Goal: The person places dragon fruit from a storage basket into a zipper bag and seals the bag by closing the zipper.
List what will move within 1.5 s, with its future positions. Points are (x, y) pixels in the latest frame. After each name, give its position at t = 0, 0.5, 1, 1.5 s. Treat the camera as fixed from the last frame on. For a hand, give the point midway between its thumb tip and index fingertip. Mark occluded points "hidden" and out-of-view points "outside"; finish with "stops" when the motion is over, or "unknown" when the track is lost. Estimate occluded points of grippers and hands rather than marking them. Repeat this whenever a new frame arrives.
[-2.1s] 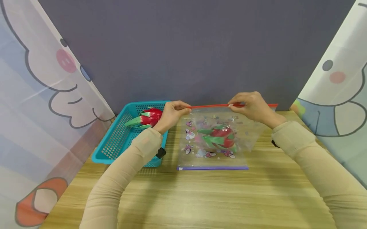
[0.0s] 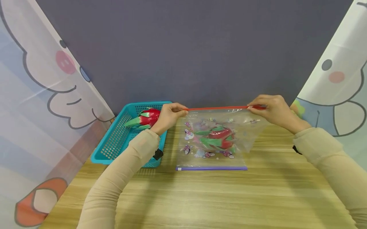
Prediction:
right hand: (252, 109) (260, 110) (266, 111) (269, 107)

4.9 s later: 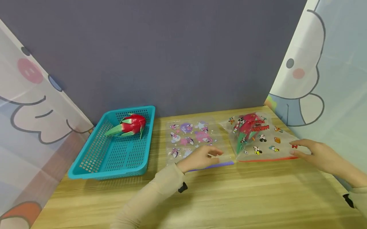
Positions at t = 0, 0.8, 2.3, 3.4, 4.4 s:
left hand: (224, 159) (166, 160) (170, 169) (179, 134) (179, 135)
right hand: (296, 149) (207, 157) (201, 166) (195, 147) (207, 128)

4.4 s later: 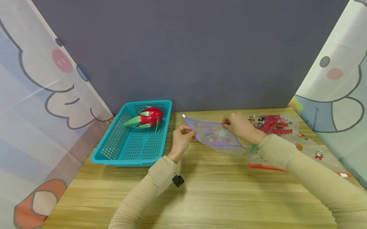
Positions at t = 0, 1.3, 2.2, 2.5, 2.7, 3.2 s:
purple-zipper clear bag: (215, 135) (215, 128) stops
left hand: (194, 132) (189, 138) (187, 151) (162, 132) (150, 119) (141, 114)
right hand: (224, 127) (228, 112) (227, 117) stops

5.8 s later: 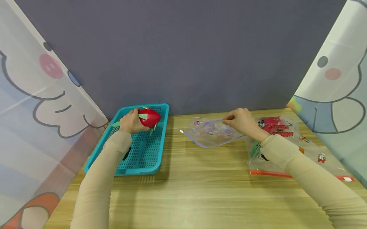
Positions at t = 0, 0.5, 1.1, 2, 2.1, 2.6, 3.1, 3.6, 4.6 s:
purple-zipper clear bag: (213, 132) (214, 132) (213, 131) (215, 131) (215, 132) (220, 134) (221, 136) stops
red dragon fruit with green leaves: (145, 118) (143, 116) (148, 115) (177, 125) (181, 126) (193, 131) (197, 135) (203, 142) (203, 136)
left hand: (140, 118) (137, 117) (142, 115) (173, 124) (177, 125) (189, 131) (193, 135) (200, 141) (202, 138)
right hand: (224, 122) (225, 123) (224, 122) (220, 122) (220, 123) (216, 125) (214, 126) (212, 124) (209, 123)

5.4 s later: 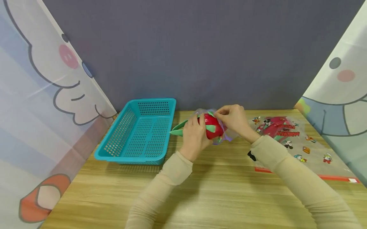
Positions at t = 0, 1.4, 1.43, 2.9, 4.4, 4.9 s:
purple-zipper clear bag: (228, 132) (231, 141) (231, 141) (230, 138) (234, 134) (234, 134)
red dragon fruit with green leaves: (208, 127) (218, 136) (218, 137) (217, 136) (222, 132) (220, 131)
left hand: (209, 127) (215, 131) (215, 133) (198, 123) (206, 127) (204, 127)
right hand: (216, 115) (215, 116) (215, 117) (224, 115) (238, 116) (248, 137)

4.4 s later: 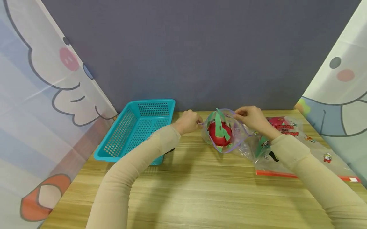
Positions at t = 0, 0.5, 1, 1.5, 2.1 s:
purple-zipper clear bag: (231, 134) (231, 134) (230, 132) (224, 128) (225, 119)
left hand: (203, 127) (201, 127) (198, 123) (195, 115) (192, 99)
right hand: (235, 116) (245, 137) (245, 129) (250, 115) (265, 93)

